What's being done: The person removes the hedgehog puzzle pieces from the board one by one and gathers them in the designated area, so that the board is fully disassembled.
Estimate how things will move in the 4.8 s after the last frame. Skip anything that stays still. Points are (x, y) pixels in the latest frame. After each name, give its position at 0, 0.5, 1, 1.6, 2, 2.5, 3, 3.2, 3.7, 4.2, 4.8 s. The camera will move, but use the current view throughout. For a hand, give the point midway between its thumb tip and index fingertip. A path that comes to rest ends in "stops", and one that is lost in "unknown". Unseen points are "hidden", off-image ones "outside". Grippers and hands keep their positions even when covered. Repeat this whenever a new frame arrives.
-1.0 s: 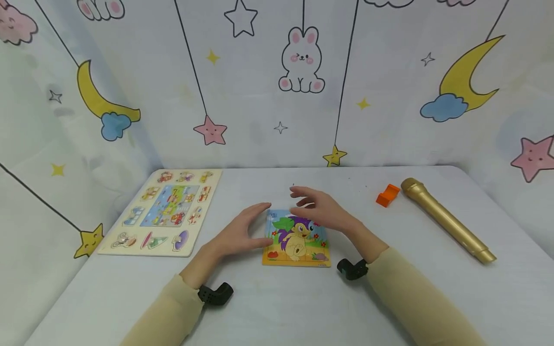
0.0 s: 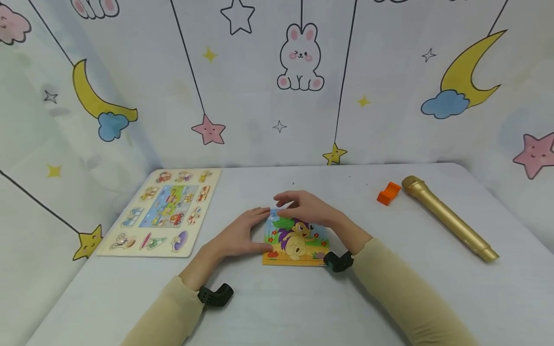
puzzle piece with sky and green leaf: (280, 221) (280, 221) (277, 219) (278, 220) (279, 219) (278, 219) (278, 216) (278, 216) (300, 206) (339, 213) (339, 215)
right hand: (278, 208) (279, 216) (277, 218) (277, 222) (277, 222) (276, 220) (277, 217) (277, 214) (299, 202) (338, 207) (338, 211)

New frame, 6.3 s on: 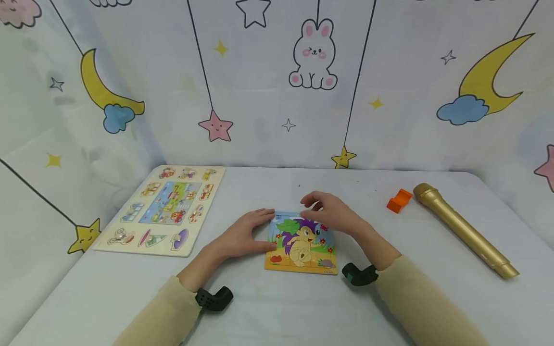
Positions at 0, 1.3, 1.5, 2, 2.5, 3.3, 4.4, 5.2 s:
puzzle piece with purple hedgehog spikes: (301, 225) (301, 223) (301, 222) (301, 220) (301, 220) (305, 216) (367, 218) (367, 221)
right hand: (304, 211) (298, 224) (298, 224) (300, 218) (301, 218) (307, 212) (367, 215) (370, 220)

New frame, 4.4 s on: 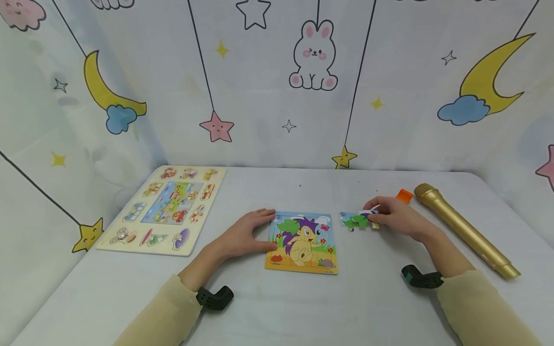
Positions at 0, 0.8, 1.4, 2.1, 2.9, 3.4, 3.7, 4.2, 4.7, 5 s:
right hand: (368, 215) (370, 220) (371, 220) (367, 214) (317, 227) (318, 229) (318, 229) (318, 227) (317, 225) (318, 221)

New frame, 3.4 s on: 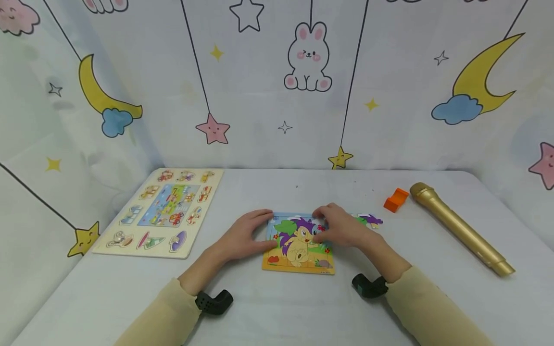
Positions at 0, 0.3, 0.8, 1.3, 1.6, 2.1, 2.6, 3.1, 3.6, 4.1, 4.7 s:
puzzle piece with pink butterfly: (318, 228) (318, 227) (316, 225) (317, 222) (318, 221) (343, 214) (383, 218) (392, 220) stops
right hand: (314, 229) (315, 230) (314, 228) (313, 225) (315, 221) (341, 212) (382, 215) (392, 219) stops

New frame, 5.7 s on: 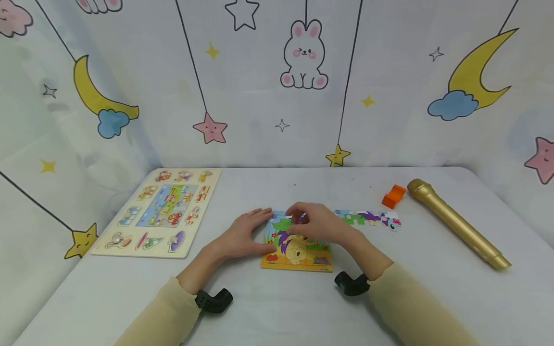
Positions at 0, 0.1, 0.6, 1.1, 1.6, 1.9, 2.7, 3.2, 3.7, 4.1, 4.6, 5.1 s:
puzzle piece with red flowers: (278, 238) (278, 238) (278, 239) (278, 238) (277, 236) (277, 236) (312, 230) (344, 238) (346, 235) (347, 236) (347, 235) (352, 236)
right hand: (289, 224) (285, 229) (281, 235) (280, 239) (281, 233) (281, 231) (316, 220) (348, 232) (352, 231) (353, 232) (353, 231) (342, 220)

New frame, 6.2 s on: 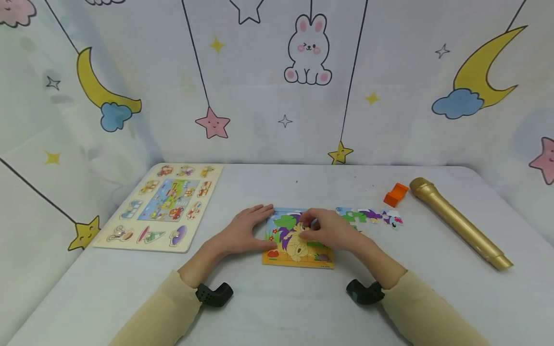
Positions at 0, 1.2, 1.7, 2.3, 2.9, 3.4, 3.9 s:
puzzle piece with yellow hedgehog body: (298, 235) (299, 232) (301, 231) (336, 228) (377, 234) stops
right hand: (301, 231) (299, 227) (303, 220) (336, 215) (376, 223) (375, 227) (374, 230)

